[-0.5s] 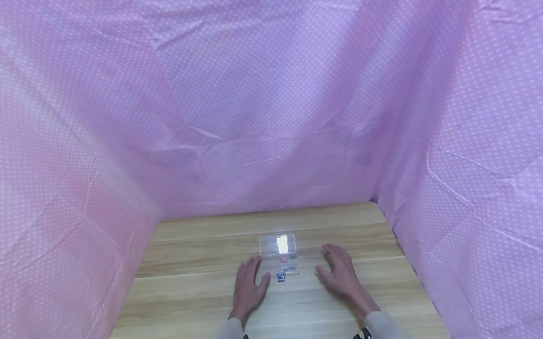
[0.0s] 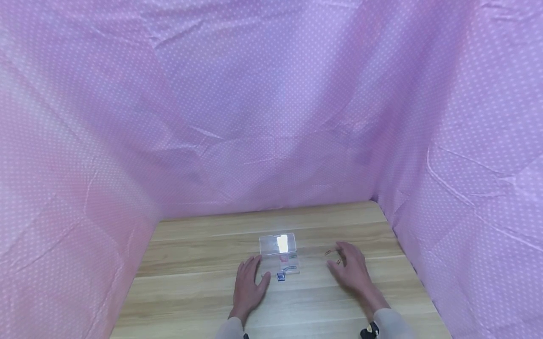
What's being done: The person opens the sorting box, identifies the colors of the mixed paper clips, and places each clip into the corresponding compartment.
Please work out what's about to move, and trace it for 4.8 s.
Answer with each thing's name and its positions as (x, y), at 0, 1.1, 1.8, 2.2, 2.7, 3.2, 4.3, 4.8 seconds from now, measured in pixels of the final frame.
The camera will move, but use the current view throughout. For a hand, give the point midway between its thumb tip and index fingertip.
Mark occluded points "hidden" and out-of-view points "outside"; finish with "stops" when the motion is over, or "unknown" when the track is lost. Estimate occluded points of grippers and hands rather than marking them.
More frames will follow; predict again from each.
blue paper clip: (340, 251) (341, 251) (341, 251) (340, 251) (340, 251) (336, 251) (299, 262) (292, 264)
right hand: (333, 254) (339, 253) (340, 254) (340, 255) (339, 257) (336, 257) (300, 268) (292, 269)

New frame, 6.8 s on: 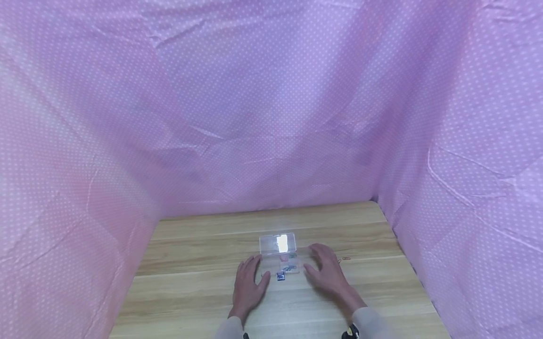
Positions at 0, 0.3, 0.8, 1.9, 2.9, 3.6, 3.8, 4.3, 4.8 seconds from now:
red paper clip: (328, 252) (328, 252) (328, 252) (328, 252) (328, 252) (327, 249) (324, 248) (315, 247) (303, 249)
right hand: (306, 257) (315, 253) (326, 249) (327, 256) (328, 256) (326, 252) (324, 251) (315, 252) (304, 254)

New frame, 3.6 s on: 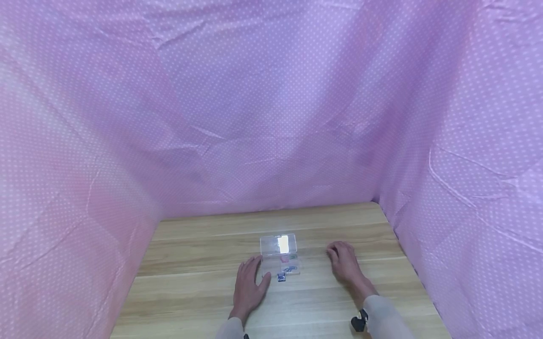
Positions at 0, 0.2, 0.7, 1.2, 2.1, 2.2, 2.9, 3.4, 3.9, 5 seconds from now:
red paper clip: (327, 250) (325, 249) (316, 248) (304, 250) (281, 254) (280, 254) (275, 257) stops
right hand: (327, 253) (325, 252) (316, 253) (305, 255) (280, 260) (279, 260) (274, 261) (273, 260) (274, 259) (300, 257)

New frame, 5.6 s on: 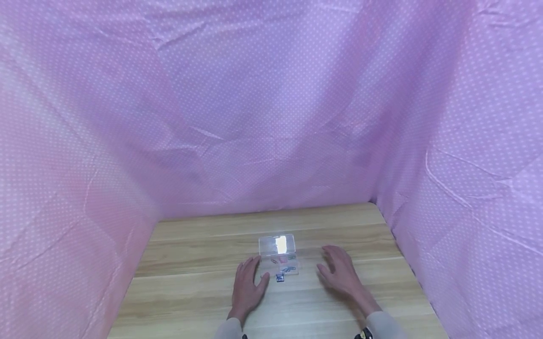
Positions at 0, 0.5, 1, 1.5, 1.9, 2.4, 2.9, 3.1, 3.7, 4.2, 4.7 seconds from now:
right hand: (320, 258) (333, 259) (342, 258) (343, 260) (343, 262) (343, 264) (345, 263) (345, 263) (346, 261) (345, 259) (336, 258)

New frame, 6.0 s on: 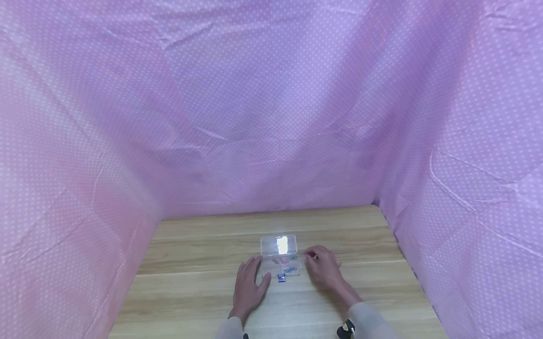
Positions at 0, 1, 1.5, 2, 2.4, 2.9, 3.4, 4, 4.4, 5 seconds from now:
red paper clip: (305, 254) (278, 257) (274, 259) stops
right hand: (304, 258) (277, 261) (274, 262) (275, 263) (278, 261) (290, 259) (308, 260) (327, 262) (333, 263) (337, 266)

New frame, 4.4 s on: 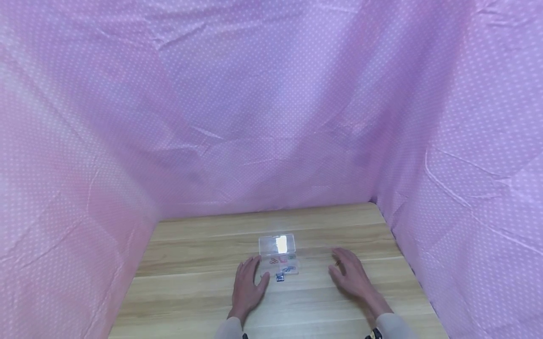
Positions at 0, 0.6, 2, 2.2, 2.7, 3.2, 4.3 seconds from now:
red paper clip: (337, 262) (337, 262) (337, 260) (337, 259) (333, 257) (321, 254) (284, 257)
right hand: (331, 261) (335, 265) (337, 265) (337, 264) (332, 263) (320, 259) (284, 263)

